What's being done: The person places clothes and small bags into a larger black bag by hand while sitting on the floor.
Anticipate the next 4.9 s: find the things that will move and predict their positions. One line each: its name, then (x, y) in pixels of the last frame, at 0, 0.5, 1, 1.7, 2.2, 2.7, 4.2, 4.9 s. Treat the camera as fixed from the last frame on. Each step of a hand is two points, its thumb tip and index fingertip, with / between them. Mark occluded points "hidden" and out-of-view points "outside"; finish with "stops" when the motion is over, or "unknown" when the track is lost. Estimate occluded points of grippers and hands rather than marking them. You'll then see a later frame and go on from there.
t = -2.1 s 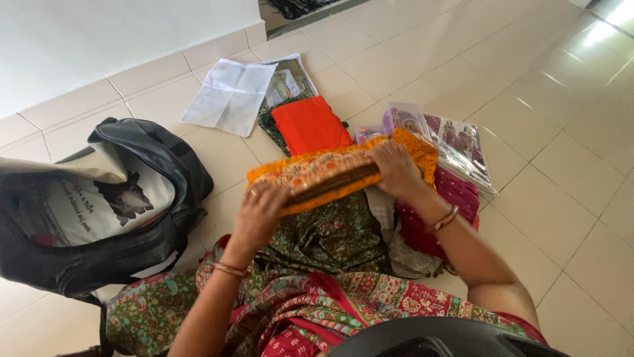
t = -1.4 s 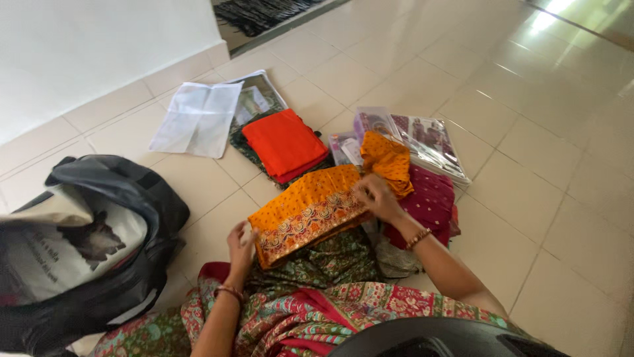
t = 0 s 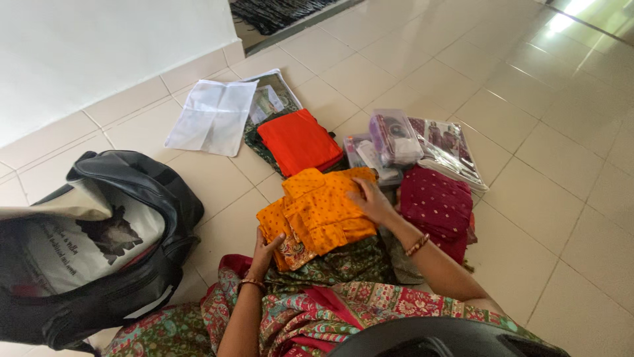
orange folded saree with embroidered border: (285, 236) (288, 242) (311, 226) (349, 185) (381, 182) (352, 173) (267, 178) (248, 198)
small orange dotted blouse: (329, 206) (327, 210) (315, 201) hidden hidden hidden (231, 151) (225, 153)
large black bag: (94, 248) (94, 248) (94, 248) (73, 262) (176, 229) (225, 228) (215, 221) (212, 213)
left hand: (282, 234)/(273, 222) (283, 235)/(266, 220) (279, 221)/(252, 198) (181, 209)/(155, 213) (272, 171)/(263, 176) (251, 197)/(245, 196) (194, 127)/(206, 117) (205, 151)/(207, 128)
right hand: (350, 196)/(355, 177) (336, 260)/(321, 224) (329, 243)/(317, 216) (365, 180)/(355, 179) (401, 175)/(394, 177) (379, 160)/(368, 152) (193, 166)/(195, 155) (221, 170)/(216, 162)

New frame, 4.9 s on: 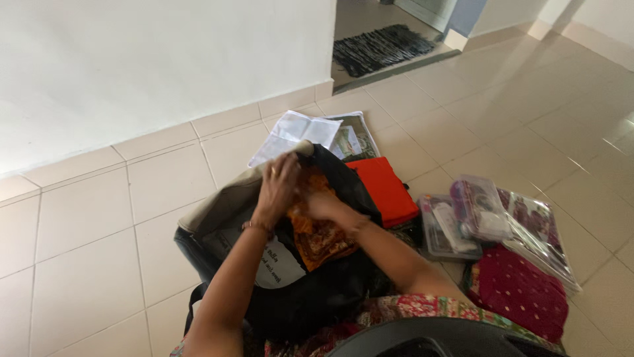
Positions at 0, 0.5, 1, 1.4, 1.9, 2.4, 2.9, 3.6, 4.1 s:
orange folded saree with embroidered border: (320, 236) (357, 233) (373, 257) (385, 233) (378, 177) (322, 245) (328, 267) (319, 253) (337, 232)
small orange dotted blouse: (313, 193) (310, 200) (305, 201) (312, 216) (319, 218) (313, 224) (309, 220) (304, 228) (333, 217)
large black bag: (282, 243) (277, 242) (281, 247) (294, 254) (300, 236) (289, 267) (286, 272) (286, 269) (286, 256)
left hand: (294, 187)/(300, 166) (349, 245)/(352, 215) (314, 231)/(314, 208) (344, 255)/(342, 233) (323, 237)/(344, 235) (345, 250)/(349, 235) (341, 251)/(344, 234) (348, 248)/(346, 228) (335, 205)/(322, 190)
right hand: (300, 205)/(297, 195) (370, 235)/(367, 229) (344, 244)/(353, 237) (349, 255)/(370, 248) (339, 255)/(363, 243) (338, 208)/(339, 182) (325, 253)/(332, 250) (315, 242)/(325, 232) (333, 173)/(313, 167)

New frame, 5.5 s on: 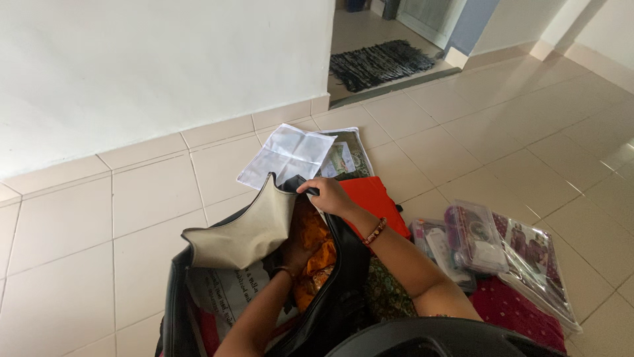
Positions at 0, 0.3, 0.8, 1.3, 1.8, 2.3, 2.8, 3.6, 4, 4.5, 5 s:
orange folded saree with embroidered border: (313, 268) (313, 268) (316, 290) (312, 232) stops
small orange dotted blouse: (318, 248) (320, 248) (320, 278) (316, 246) (316, 251) stops
large black bag: (267, 278) (268, 276) (271, 276) (271, 275) (257, 266) (258, 269) (274, 262) stops
clear plastic box of bangles: (475, 237) (475, 237) (475, 237) (475, 237) (475, 237) (475, 237) (475, 237) (475, 237) (478, 237) (461, 240) (456, 247)
left hand: (325, 243)/(310, 226) (320, 240)/(304, 215) (324, 227)/(315, 211) (303, 251)/(296, 231) (234, 210)/(249, 197) (228, 296)/(234, 274) (300, 323)/(314, 308) (407, 343)/(416, 339) (359, 329)/(383, 320) (383, 349)/(404, 347) outside
right hand: (312, 197)/(300, 191) (317, 194)/(305, 186) (296, 214)/(283, 206) (359, 231)/(367, 208) (350, 253)/(352, 223) (382, 219)/(391, 211) (379, 220)/(387, 212) (414, 246)/(427, 233) (491, 251)/(510, 257) (465, 261)/(482, 262) (487, 302)/(512, 294)

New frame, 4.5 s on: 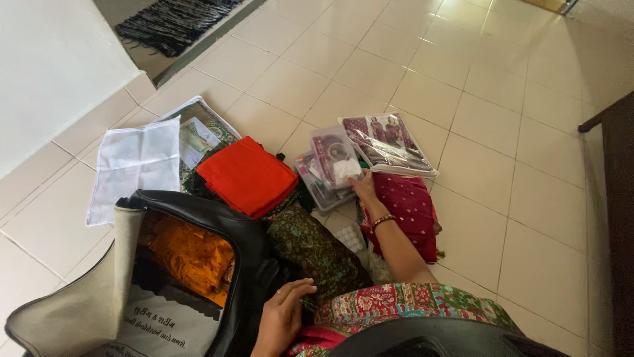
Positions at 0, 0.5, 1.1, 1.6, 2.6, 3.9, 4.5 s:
orange folded saree with embroidered border: (173, 243) (173, 243) (173, 243) (173, 243) (196, 256) (215, 254) (173, 225)
small orange dotted blouse: (191, 255) (191, 255) (191, 255) (191, 255) (207, 265) (209, 263) (196, 252)
large black bag: (149, 293) (149, 293) (149, 293) (178, 319) (159, 317) (138, 321) (153, 311)
left hand: (298, 300)/(312, 287) (305, 309)/(317, 298) (313, 310)/(322, 295) (134, 349)/(133, 335) outside/(10, 337) (136, 201)/(136, 203) (161, 253)/(157, 247)
right hand: (344, 175)/(358, 167) (372, 198)/(387, 179) (392, 214)/(397, 197) (353, 224)/(355, 201) (131, 254)/(134, 240) (138, 228)/(131, 207) (200, 261)/(206, 248)

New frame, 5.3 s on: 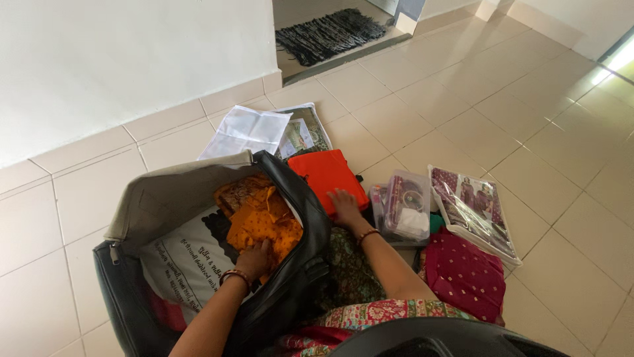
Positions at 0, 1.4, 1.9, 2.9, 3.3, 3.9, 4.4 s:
large black bag: (213, 256) (213, 256) (224, 261) (217, 265) (221, 261) (210, 245) (229, 244)
red folded cloth: (328, 178) (362, 136) (257, 176) (182, 266) (180, 263) (183, 251) (195, 276)
left hand: (271, 258)/(267, 238) (260, 264)/(257, 249) (121, 302)/(115, 293) (114, 318)/(107, 287) (101, 304)/(91, 277) (107, 272)/(98, 246) (138, 221)/(121, 194)
right hand: (328, 220)/(326, 189) (406, 133)/(389, 120) (287, 147)/(280, 140) (192, 308)/(180, 305) (190, 305)/(178, 300) (178, 317)/(160, 312) (175, 248)/(169, 238)

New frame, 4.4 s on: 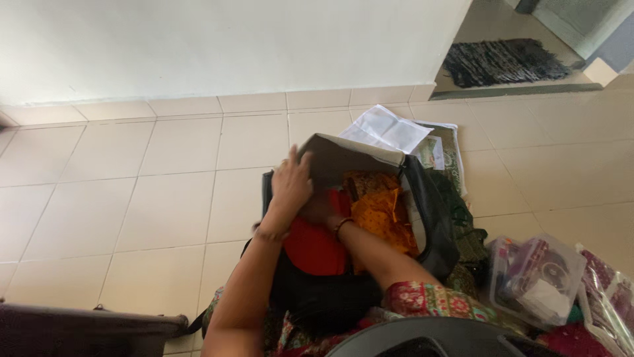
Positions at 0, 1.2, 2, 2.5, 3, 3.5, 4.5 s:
large black bag: (357, 228) (350, 235) (333, 216) (342, 209) (346, 219) stops
red folded cloth: (315, 241) (322, 234) (324, 226) stops
magenta dotted folded cloth: (570, 342) (570, 342) (570, 342) (570, 342) outside outside outside
beige patterned zip pouch: hidden hidden outside outside outside outside (519, 255)
left hand: (306, 178)/(305, 150) (363, 208)/(360, 192) (455, 297)/(455, 278) (456, 298)/(458, 277) (501, 336)/(508, 330) (493, 352)/(504, 348) (437, 267)/(441, 220)
right hand: (304, 209)/(301, 198) (333, 220)/(331, 212) (563, 343)/(608, 345) outside/(573, 356) outside outside (517, 335)/(513, 303)

